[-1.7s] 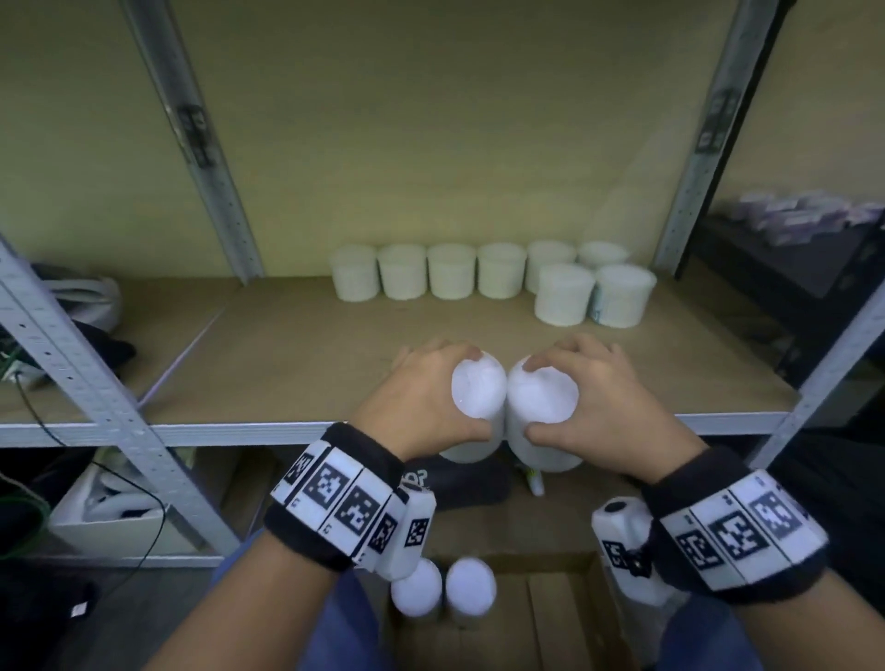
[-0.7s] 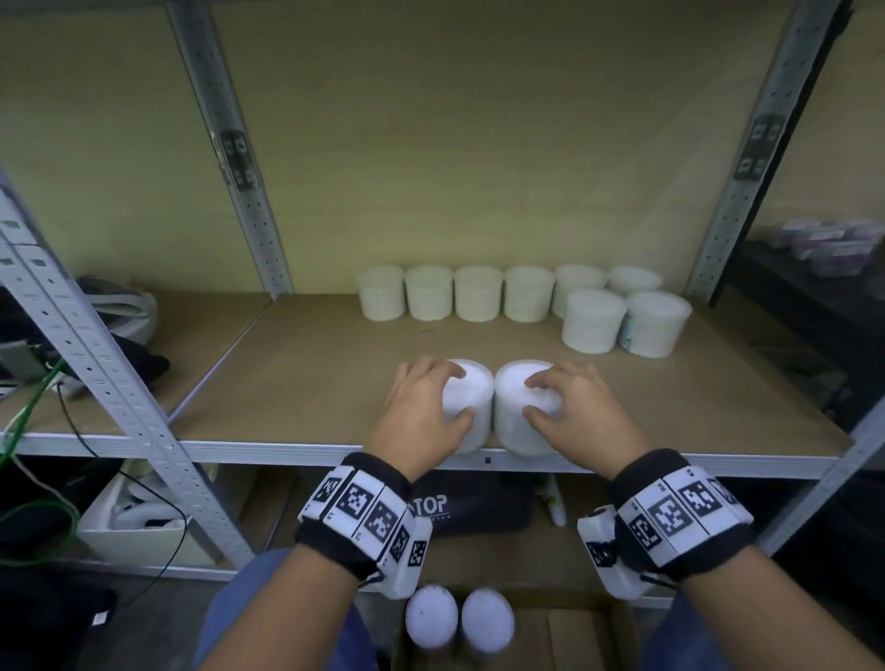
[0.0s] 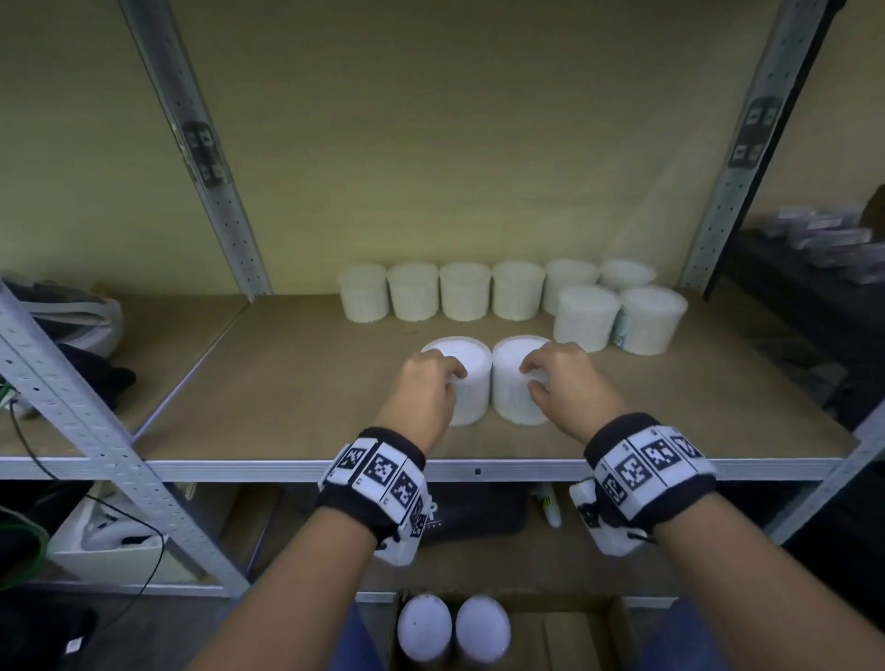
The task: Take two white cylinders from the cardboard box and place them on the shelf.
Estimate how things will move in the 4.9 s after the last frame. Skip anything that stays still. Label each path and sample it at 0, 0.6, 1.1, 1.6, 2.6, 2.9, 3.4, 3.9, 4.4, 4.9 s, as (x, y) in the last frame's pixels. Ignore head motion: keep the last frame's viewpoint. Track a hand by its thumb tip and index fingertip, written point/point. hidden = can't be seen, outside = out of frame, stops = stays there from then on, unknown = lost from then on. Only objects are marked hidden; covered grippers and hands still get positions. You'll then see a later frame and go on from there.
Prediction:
white cylindrical tub: (459, 379) (470, 332) (473, 320) stops
white cylindrical tub: (523, 379) (521, 332) (521, 321) stops
white cylindrical tub: (425, 631) (425, 631) (425, 631) (425, 631) (425, 631) (434, 627) (434, 628) (439, 626) (440, 588) (428, 536)
white cylindrical tub: (483, 632) (483, 632) (483, 632) (483, 632) (483, 632) (481, 633) (482, 635) (482, 639) (484, 586) (492, 532)
left hand: (443, 379)/(463, 369) (453, 325)/(471, 318) (456, 313)/(474, 307) (474, 329)/(471, 304) (431, 583)/(427, 551) (434, 630)/(433, 595) (432, 631)/(443, 616) (438, 639)/(440, 595) (447, 617)/(441, 570) (437, 570)/(437, 479)
right hand: (535, 377)/(521, 362) (531, 323)/(521, 314) (533, 312)/(522, 305) (526, 340)/(524, 320) (476, 602)/(481, 573) (472, 639)/(480, 592) (468, 667)/(466, 598) (466, 663)/(465, 603) (478, 618)/(475, 564) (482, 572)/(470, 483)

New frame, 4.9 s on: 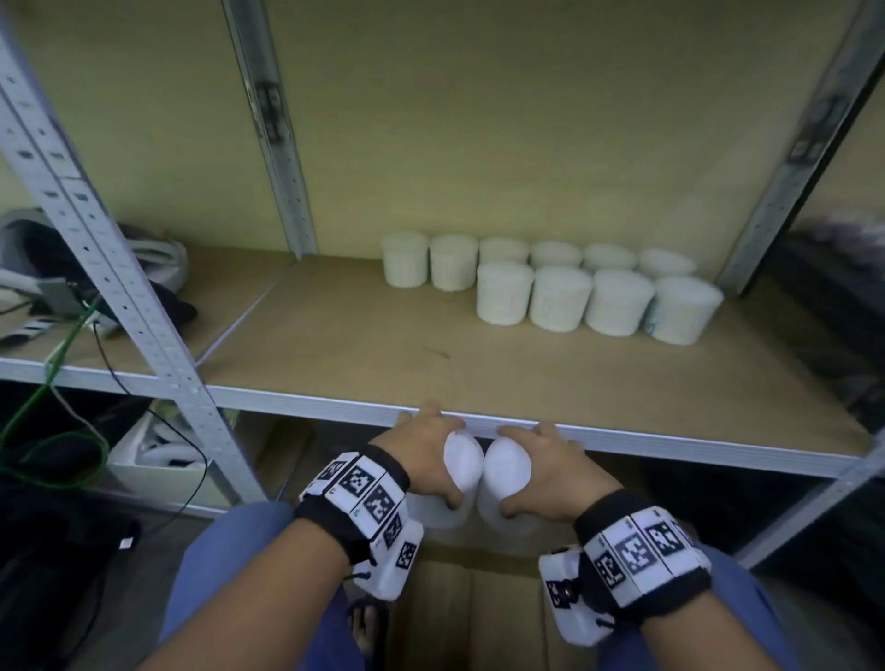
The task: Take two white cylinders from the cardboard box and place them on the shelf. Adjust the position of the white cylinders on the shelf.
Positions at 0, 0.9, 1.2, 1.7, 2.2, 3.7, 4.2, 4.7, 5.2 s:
white cylindrical tub: (451, 479) (400, 366) (400, 366) (398, 360) (395, 318) (391, 284) stops
white cylindrical tub: (509, 484) (461, 370) (460, 368) (456, 361) (444, 320) (450, 287) stops
left hand: (458, 504)/(463, 430) (412, 376)/(398, 325) (415, 370)/(405, 325) (391, 351)/(407, 338) (383, 307)/(400, 298) (473, 256)/(467, 238) (614, 268)/(604, 251) (643, 288)/(624, 275) (642, 287)/(624, 275)
right hand: (499, 510)/(494, 436) (440, 375)/(455, 329) (447, 372)/(456, 329) (465, 360)/(452, 347) (448, 314)/(439, 303) (508, 262)/(503, 252) (659, 273)/(659, 266) (673, 289)/(687, 287) (675, 293)/(683, 286)

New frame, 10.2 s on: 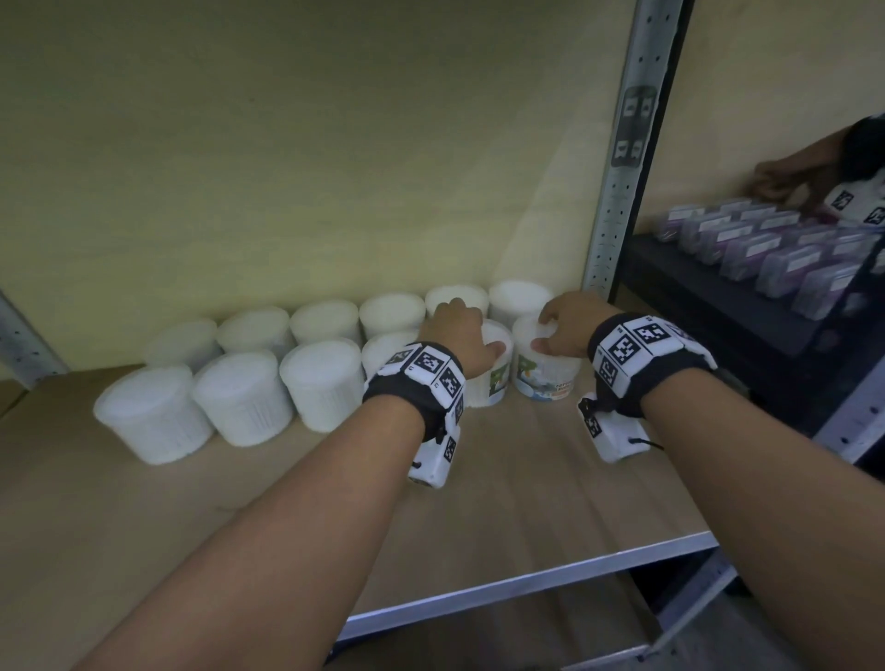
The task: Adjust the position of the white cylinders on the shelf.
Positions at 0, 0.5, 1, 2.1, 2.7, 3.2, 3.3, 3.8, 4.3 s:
white cylindrical tub: (483, 365) (481, 365) (481, 365) (481, 365) (493, 395) (529, 459) (537, 472) (546, 492) (522, 502)
white cylindrical tub: (545, 360) (545, 358) (544, 358) (544, 360) (562, 385) (609, 446) (618, 457) (636, 483) (621, 485)
left hand: (500, 344)/(473, 322) (480, 346)/(488, 317) (504, 340)/(473, 319) (497, 341)/(477, 317) (510, 373)/(486, 346) (551, 433)/(522, 396) (558, 445)/(528, 404) (574, 469)/(539, 426) (478, 414)/(465, 382)
right hand: (529, 337)/(544, 313) (528, 335)/(545, 310) (530, 336)/(545, 312) (530, 336)/(545, 313) (545, 367)/(561, 343) (589, 423)/(602, 390) (597, 435)/(610, 399) (613, 458)/(625, 419) (576, 412)/(574, 399)

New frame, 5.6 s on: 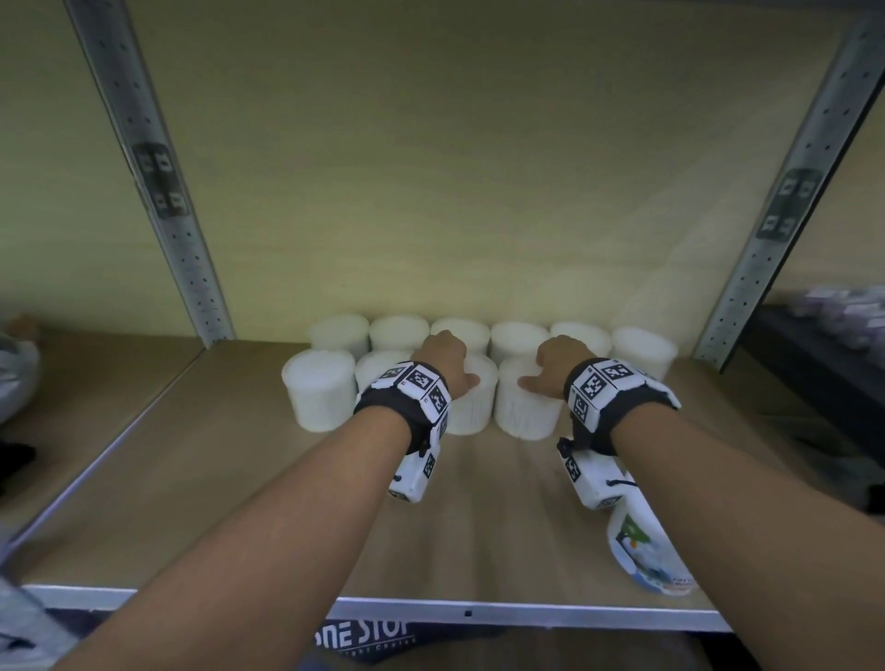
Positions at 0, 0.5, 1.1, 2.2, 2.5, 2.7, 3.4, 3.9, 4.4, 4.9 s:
right hand: (514, 373)/(543, 357) (534, 376)/(531, 350) (512, 380)/(536, 361) (530, 383)/(530, 355) (511, 376)/(537, 356) (509, 376)/(536, 359) (510, 379)/(535, 358) (541, 380)/(518, 358) (510, 377)/(534, 356) (528, 387)/(521, 356)

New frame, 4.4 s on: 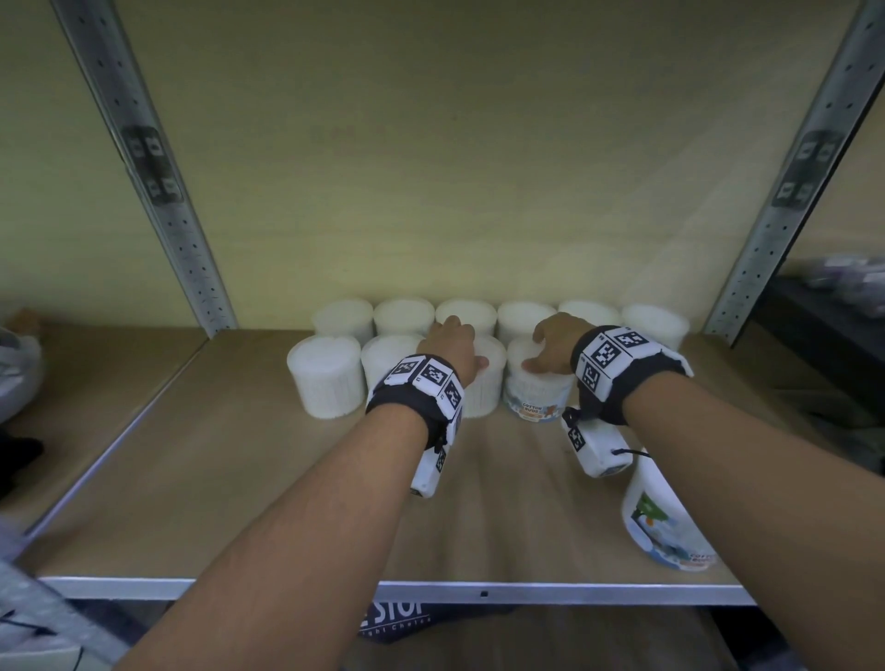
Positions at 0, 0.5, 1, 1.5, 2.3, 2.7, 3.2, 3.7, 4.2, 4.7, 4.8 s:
left hand: (483, 357)/(465, 336) (485, 357)/(465, 338) (468, 359)/(477, 330) (498, 355)/(466, 336) (494, 351)/(466, 330) (493, 357)/(468, 334) (500, 347)/(477, 325) (496, 360)/(477, 334) (492, 354)/(469, 333) stops
right hand: (519, 358)/(543, 336) (537, 367)/(530, 336) stops

